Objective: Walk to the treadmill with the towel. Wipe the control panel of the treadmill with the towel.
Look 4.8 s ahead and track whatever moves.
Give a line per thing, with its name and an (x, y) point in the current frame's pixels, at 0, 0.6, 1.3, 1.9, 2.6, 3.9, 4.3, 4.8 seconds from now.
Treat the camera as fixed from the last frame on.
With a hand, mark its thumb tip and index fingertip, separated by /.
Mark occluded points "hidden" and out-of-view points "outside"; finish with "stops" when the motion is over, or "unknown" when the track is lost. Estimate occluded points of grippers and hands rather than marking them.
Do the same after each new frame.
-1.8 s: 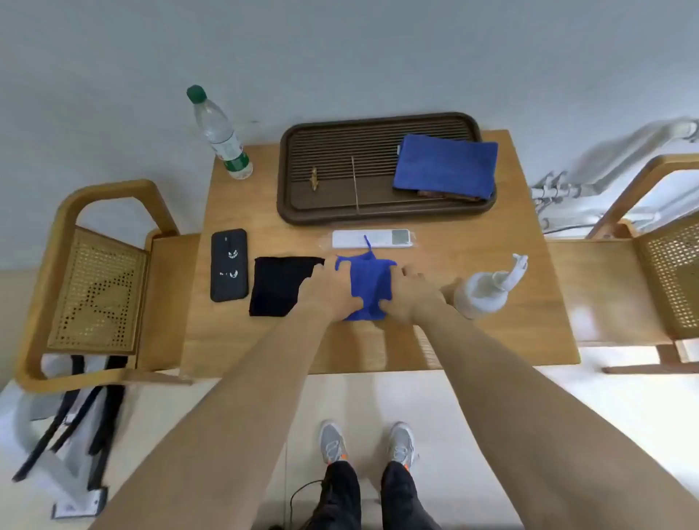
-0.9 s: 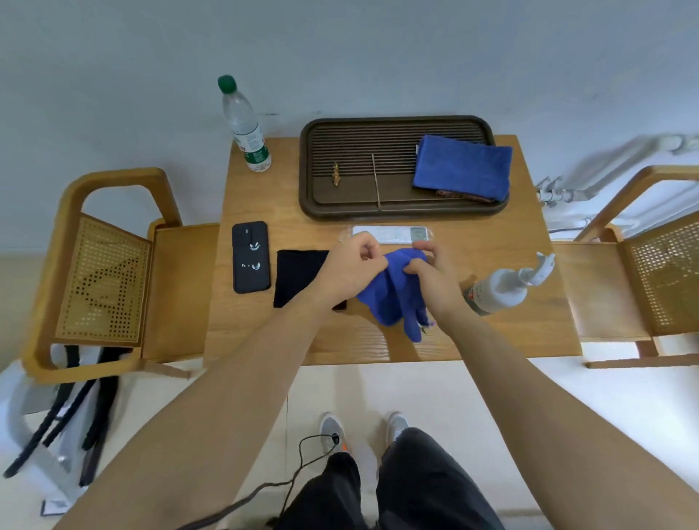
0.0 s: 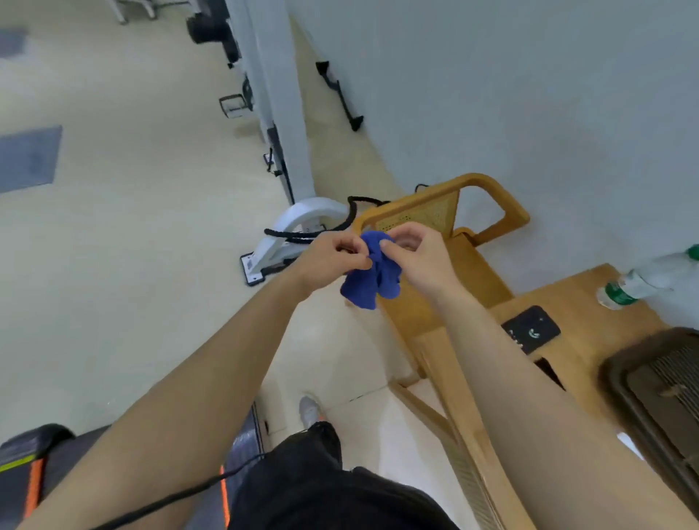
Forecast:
small blue towel with hanging loop: (372, 271) (142, 236) outside outside hidden hidden hidden hidden
left hand: (369, 264)/(364, 266) (122, 212)/(115, 209) outside outside unknown
right hand: (382, 245)/(384, 242) (148, 222)/(135, 213) outside outside unknown

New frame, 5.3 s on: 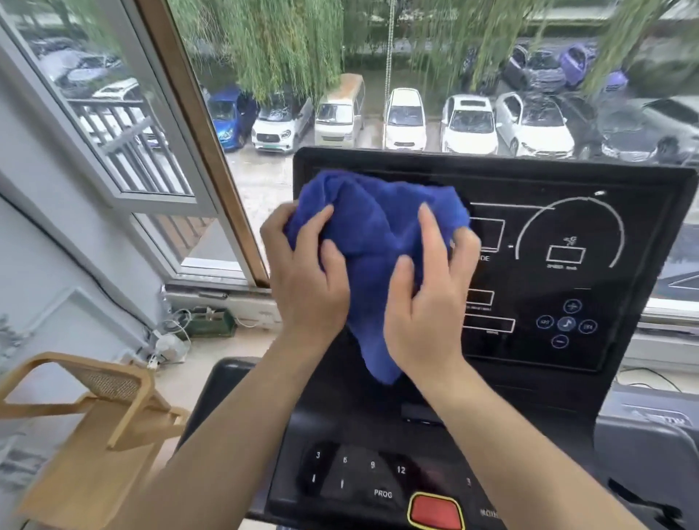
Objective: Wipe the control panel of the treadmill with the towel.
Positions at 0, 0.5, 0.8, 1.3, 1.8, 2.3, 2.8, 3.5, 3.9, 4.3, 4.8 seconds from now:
small blue towel with hanging loop: (374, 246) (360, 306) (368, 200) (413, 214) (414, 250) (427, 322) (510, 326) (533, 346) (594, 245) (569, 348) (604, 244)
left hand: (320, 239)/(321, 210) (364, 319)/(357, 287) (369, 209)/(354, 167) (413, 227)/(401, 184) (410, 267)/(400, 224) (422, 334)/(414, 299) (508, 341)/(502, 314) (531, 361)/(530, 332) (586, 269)/(586, 228) (538, 354)/(560, 314) (591, 254)/(615, 213)
right hand: (410, 256)/(429, 212) (379, 311)/(389, 274) (389, 203)/(412, 158) (432, 217)/(455, 170) (433, 252)/(448, 212) (440, 324)/(453, 286) (528, 337)/(552, 313) (545, 357)/(570, 339) (606, 257)/(658, 214) (583, 375)/(643, 358) (561, 282)/(614, 248)

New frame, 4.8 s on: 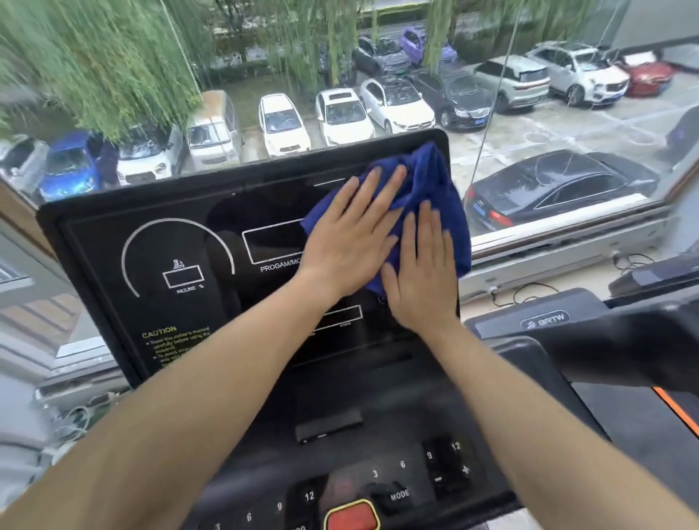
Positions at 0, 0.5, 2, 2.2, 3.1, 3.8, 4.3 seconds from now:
small blue towel with hanging loop: (402, 213) (196, 220) (237, 275) (165, 297) (395, 285) (214, 350) (293, 369)
left hand: (391, 226)/(397, 184) (191, 249)/(160, 204) (239, 298)/(219, 254) (168, 326)/(139, 287) (393, 314)/(386, 272) (217, 390)/(189, 352) (298, 414)/(283, 374)
right hand: (387, 257)/(414, 213) (212, 264)/(203, 208) (253, 310)/(244, 261) (186, 337)/(165, 289) (399, 322)/(407, 275) (229, 391)/(215, 342) (324, 404)/(306, 358)

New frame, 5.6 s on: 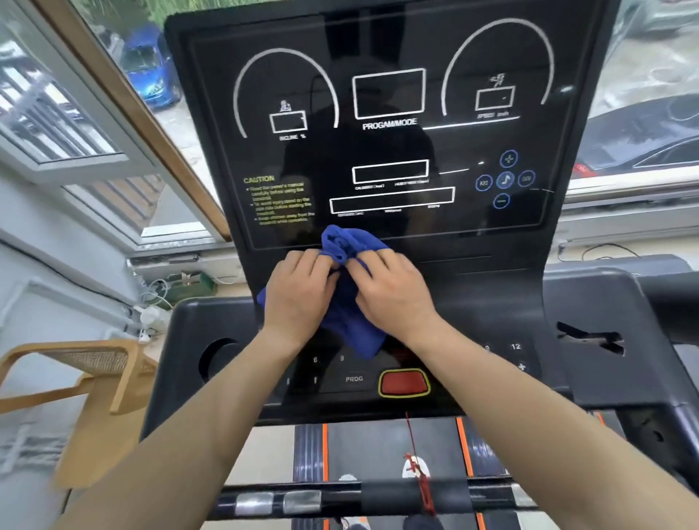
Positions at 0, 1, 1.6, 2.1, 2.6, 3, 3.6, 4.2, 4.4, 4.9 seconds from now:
small blue towel with hanging loop: (342, 288) (394, 283) (282, 298) (280, 343) (285, 373) (315, 375) (314, 362) (348, 363) (338, 374) (428, 362)
left hand: (330, 265)/(326, 264) (370, 258)/(373, 260) (258, 285)/(261, 285) (268, 326)/(269, 324) (287, 372)/(276, 378) (307, 352)/(305, 343) (312, 351)/(302, 315) (353, 367)/(345, 328) (340, 387)/(332, 346) (435, 369)/(426, 328)
right hand: (367, 279)/(358, 260) (418, 250)/(414, 257) (294, 267)/(290, 269) (309, 329)/(299, 318) (296, 395)/(307, 382) (324, 357)/(329, 350) (330, 361)/(326, 326) (361, 383)/(363, 340) (345, 405)/(348, 357) (440, 377)/(443, 328)

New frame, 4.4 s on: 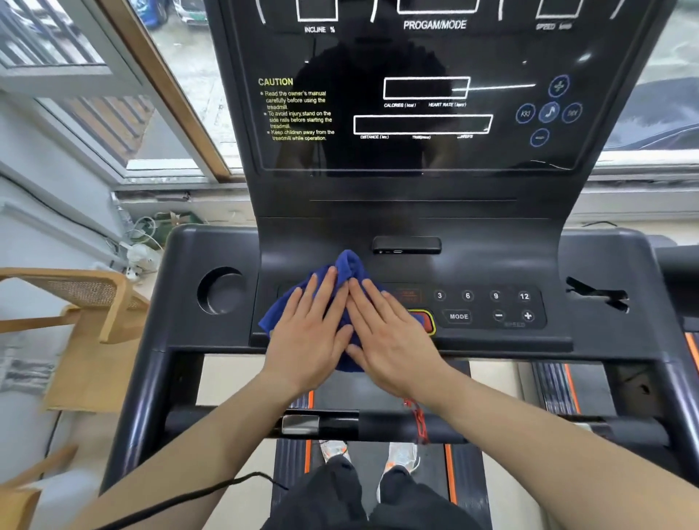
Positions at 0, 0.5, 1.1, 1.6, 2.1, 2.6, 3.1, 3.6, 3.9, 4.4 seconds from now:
small blue towel with hanging loop: (343, 310) (436, 305) (450, 299) (406, 308) (472, 305) (499, 296) (362, 282) (483, 287) (492, 302) (307, 298)
left hand: (345, 323)/(339, 283) (443, 312)/(437, 272) (448, 305)/(449, 265) (397, 328)/(408, 286) (478, 320)/(483, 276) (488, 285)/(504, 250) (336, 288)/(333, 256) (483, 285)/(506, 253) (489, 308)/(513, 287) (303, 307)/(321, 283)
right hand: (349, 340)/(355, 295) (447, 319)/(453, 274) (453, 304)/(464, 264) (400, 319)/(423, 277) (476, 314)/(493, 279) (496, 285)/(515, 251) (344, 285)/(347, 240) (499, 288)/(517, 254) (499, 312)/(523, 283) (311, 305)/(329, 265)

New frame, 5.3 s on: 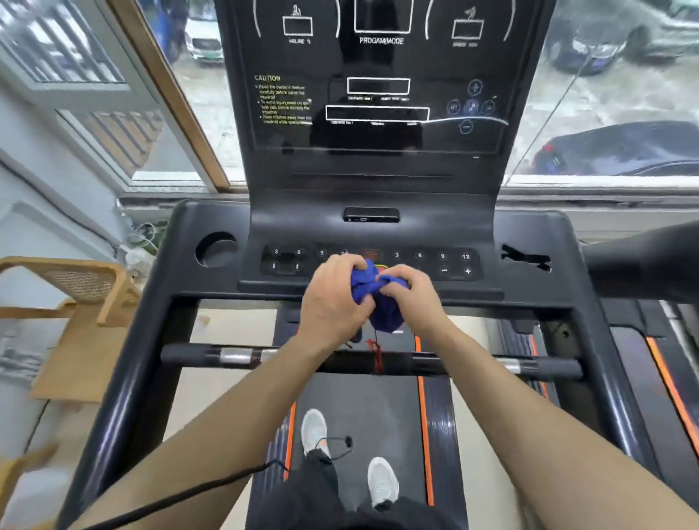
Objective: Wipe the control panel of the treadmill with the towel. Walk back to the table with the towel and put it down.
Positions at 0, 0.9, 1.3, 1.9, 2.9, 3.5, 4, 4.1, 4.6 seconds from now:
small blue towel with hanging loop: (377, 295) outside outside hidden hidden hidden hidden hidden hidden
left hand: (366, 297)/(363, 273) outside unknown
right hand: (382, 287)/(376, 284) outside outside unknown

